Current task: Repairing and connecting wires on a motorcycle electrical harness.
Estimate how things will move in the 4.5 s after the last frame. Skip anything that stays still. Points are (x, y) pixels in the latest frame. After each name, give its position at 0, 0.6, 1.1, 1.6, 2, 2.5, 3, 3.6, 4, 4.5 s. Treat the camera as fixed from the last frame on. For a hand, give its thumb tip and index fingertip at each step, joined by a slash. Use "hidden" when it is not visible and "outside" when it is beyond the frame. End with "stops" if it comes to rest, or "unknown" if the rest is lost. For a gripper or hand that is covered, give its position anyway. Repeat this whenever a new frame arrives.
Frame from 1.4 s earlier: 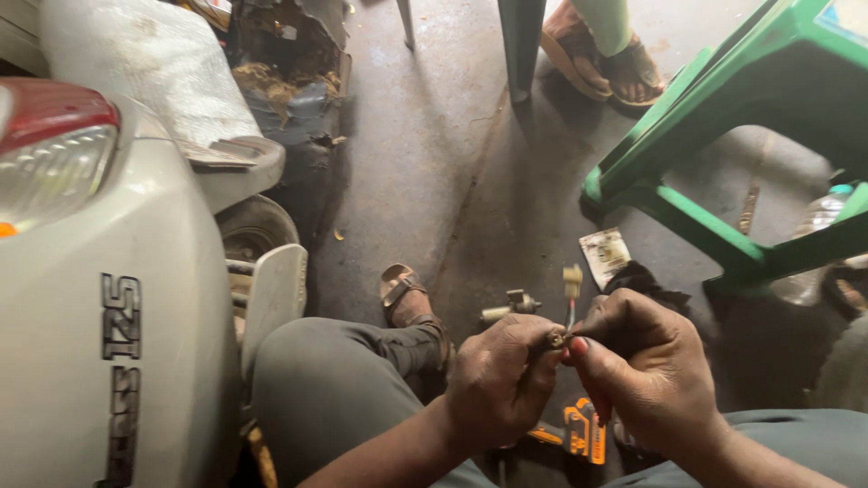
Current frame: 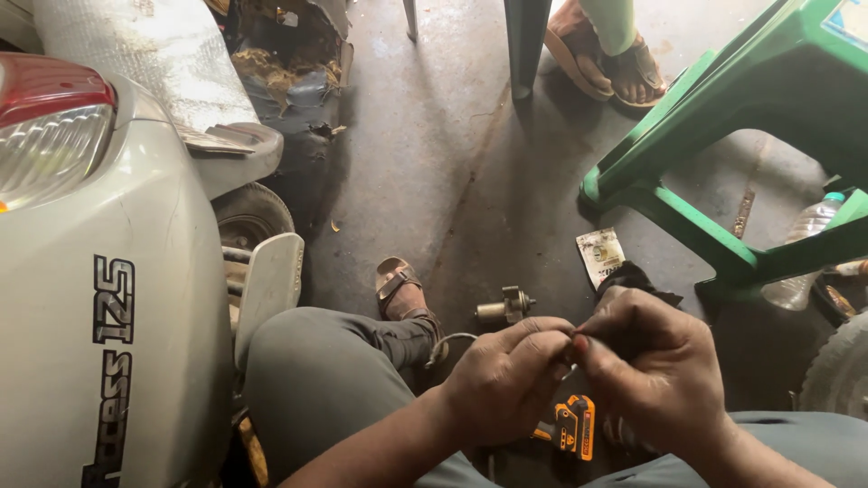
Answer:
black cable with brass terminal and white connector: (454, 339) (554, 381) (565, 394) (569, 406) (572, 424) (560, 447) (544, 368) (539, 349) (512, 400) (524, 411)
small reddish piece of sandpaper: (576, 333) (574, 341) (572, 332) (593, 322) (593, 332) (594, 326) (594, 321) hidden hidden hidden
left hand: (563, 359)/(563, 340) (555, 352)/(558, 341) (566, 361)/(572, 346) (566, 365)/(573, 353) (569, 373)/(579, 365) (553, 354)/(576, 357) (521, 329)/(519, 304) (521, 331)/(514, 282) (497, 294)/(493, 270) (505, 282)/(514, 282)
right hand: (580, 348)/(586, 348) (582, 353)/(585, 351) (578, 344)/(584, 346) (597, 329)/(599, 328) (595, 336)/(600, 329) (583, 345)/(590, 330) (602, 334)/(598, 319) (559, 369)/(554, 341) (545, 429)/(550, 412) (556, 363)/(561, 342)

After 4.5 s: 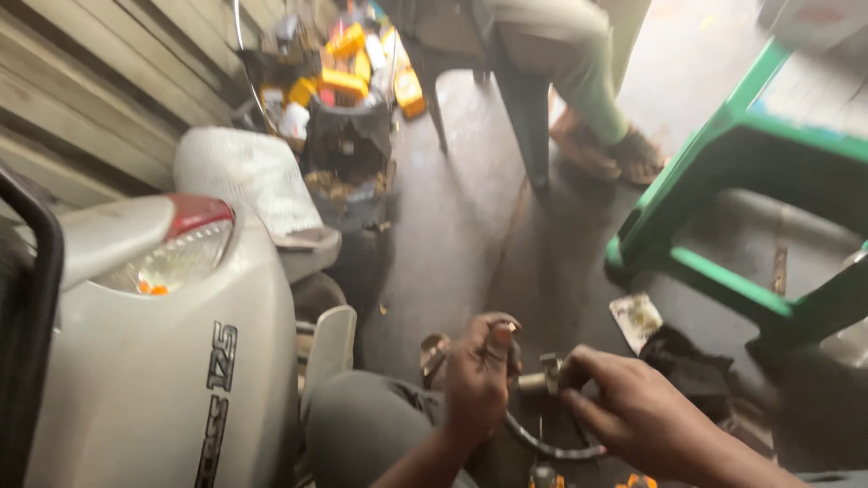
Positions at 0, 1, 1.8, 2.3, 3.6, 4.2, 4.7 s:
black cable with brass terminal and white connector: (536, 443) (569, 458) (567, 446) (570, 452) (563, 467) (547, 445) (562, 487)
small reddish piece of sandpaper: hidden hidden (571, 347) (576, 332) (547, 334) (549, 352) (550, 367)
left hand: (505, 329)/(518, 330) (535, 347)/(553, 354) (534, 334)/(552, 340) (535, 334)/(552, 343) (527, 341)/(542, 354) (530, 340)/(545, 351) (531, 335)/(546, 351)
right hand: (560, 398)/(565, 380) (558, 351)/(561, 343) (562, 309)/(570, 311) (565, 317)/(573, 321) (549, 331)/(556, 333) (548, 327)/(555, 329) (553, 333)/(561, 338)

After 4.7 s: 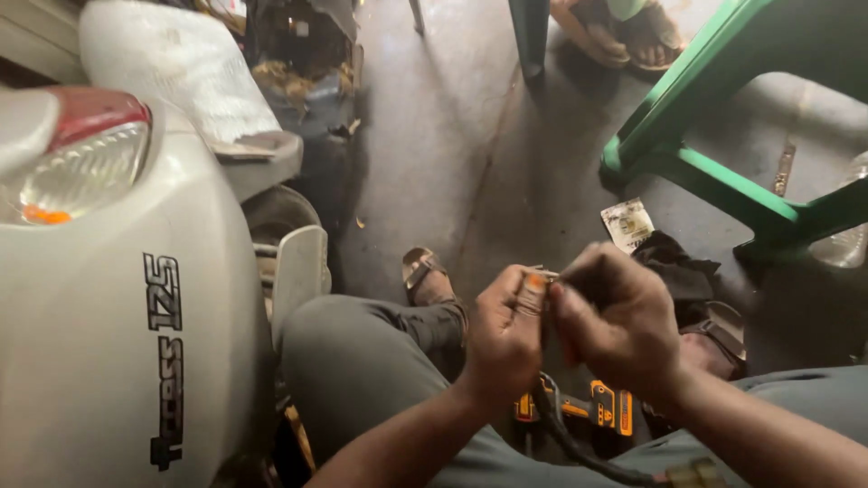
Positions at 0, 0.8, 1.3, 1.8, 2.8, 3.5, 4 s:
black cable with brass terminal and white connector: (567, 441) (562, 424) (569, 425) (571, 431) (572, 428) (551, 401) (541, 289)
small reddish piece of sandpaper: (559, 312) (573, 301) (578, 284) (576, 293) (583, 285) (614, 292) (606, 316)
left hand: (537, 275)/(552, 292) (536, 271)/(547, 286) (539, 278)/(550, 289) (543, 278)/(552, 297) (540, 278)/(549, 292) (525, 285)/(536, 288) (545, 309)/(536, 291)
right hand: (565, 273)/(573, 279) (566, 259)/(578, 267) (576, 245)/(582, 255) (574, 255)/(583, 262) (578, 253)/(590, 265) (618, 245)/(622, 250) (594, 275)/(586, 265)

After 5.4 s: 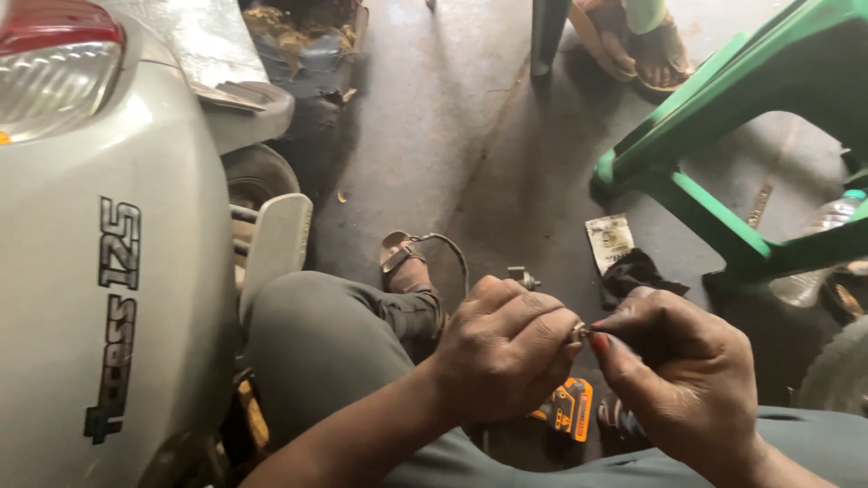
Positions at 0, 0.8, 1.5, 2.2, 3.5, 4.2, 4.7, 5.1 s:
black cable with brass terminal and white connector: (464, 278) (469, 273) (462, 273) (481, 280) (481, 291) (487, 294) (481, 294) (542, 389)
small reddish piece of sandpaper: (591, 331) (594, 335) (587, 341) (586, 337) (586, 324) (588, 317) (580, 324) (618, 308)
left hand: (576, 340)/(571, 323) (572, 339)/(567, 329) (576, 359)/(569, 344) (586, 358)/(577, 356) (584, 355)/(577, 346) (589, 353)/(581, 350) (577, 343)/(573, 332) (562, 335)/(567, 318)
right hand: (598, 345)/(600, 340) (608, 335)/(609, 332) (599, 350)/(602, 349) (600, 342)/(607, 339) (594, 337)/(601, 335) (594, 327)/(599, 325) (583, 338)/(588, 336) (630, 305)/(628, 304)

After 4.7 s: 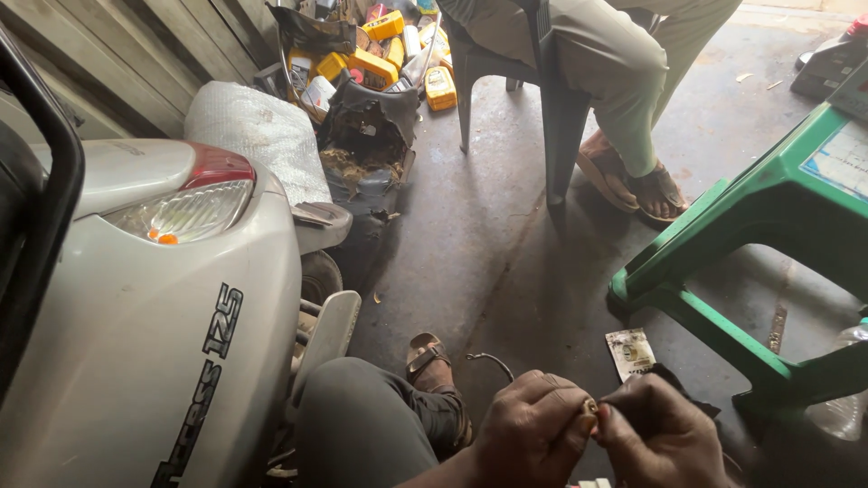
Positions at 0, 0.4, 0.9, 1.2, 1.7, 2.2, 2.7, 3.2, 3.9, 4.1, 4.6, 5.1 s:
black cable with brass terminal and white connector: (509, 370) (561, 452) (559, 450) (562, 455) (503, 338) (594, 466) (597, 463) (595, 467) (594, 467) (569, 388) (573, 381) (565, 438)
small reddish piece of sandpaper: (599, 407) (633, 393) (630, 394) (628, 414) (611, 438) hidden hidden hidden hidden hidden hidden (619, 436)
left hand: (590, 416)/(587, 406) (575, 404)/(578, 390) (569, 400)/(573, 386) (572, 408)/(570, 395) (586, 445)/(588, 431) (586, 486)/(589, 469) outside/(586, 476) (592, 479)/(593, 469) (591, 486)/(591, 478) (592, 487)/(588, 477) outside/(590, 478) (571, 423)/(575, 399)
right hand: (603, 420)/(607, 418) (643, 390)/(642, 390) (643, 395)/(642, 392) (638, 419)/(636, 409) (624, 450)/(622, 429) (613, 478)/(615, 457) (611, 472)/(617, 458) (621, 477)/(625, 462) (615, 478)/(621, 464) (608, 476)/(619, 467) (610, 479)/(625, 473) (624, 458)/(629, 449)

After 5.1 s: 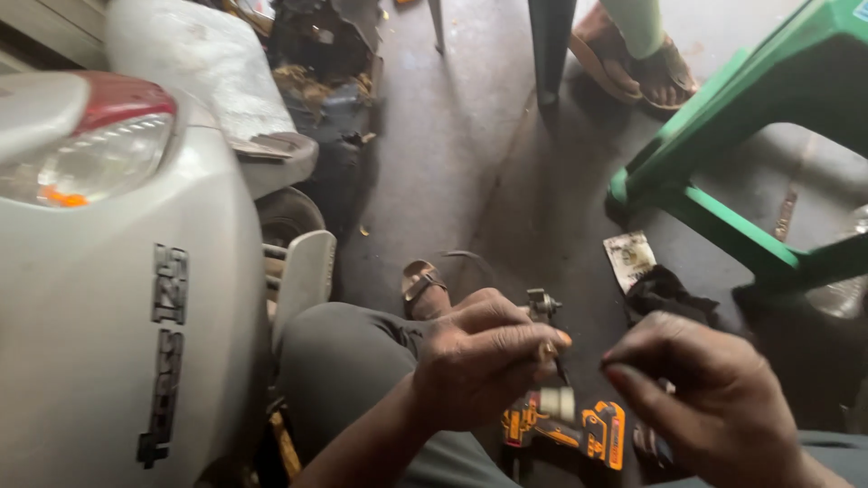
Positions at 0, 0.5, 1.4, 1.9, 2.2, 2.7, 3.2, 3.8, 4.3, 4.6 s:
black cable with brass terminal and white connector: (545, 380) (447, 305) (463, 268) (473, 274) (471, 276) (464, 303) (460, 292) (447, 347) (447, 336) (549, 296)
small reddish piece of sandpaper: (605, 363) (618, 340) (613, 315) (608, 297) (611, 298) (625, 310) (638, 322) (605, 312) (583, 312) (571, 303)
left hand: (553, 362)/(557, 335) (572, 351)/(572, 318) (568, 384)/(577, 358) (578, 386)/(583, 369) (578, 384)/(582, 366) (579, 378)/(583, 360) (585, 358)/(585, 348) (569, 317)/(560, 304) (572, 319)/(567, 315) (550, 306)/(577, 300)
right hand: (610, 385)/(616, 376) (628, 352)/(626, 344) (614, 320)/(621, 326) (605, 316)/(622, 320) (610, 321)/(629, 324) (608, 334)/(625, 332) (649, 320)/(649, 324) (629, 319)/(602, 302) (596, 326)/(590, 310) (594, 324)/(587, 304)

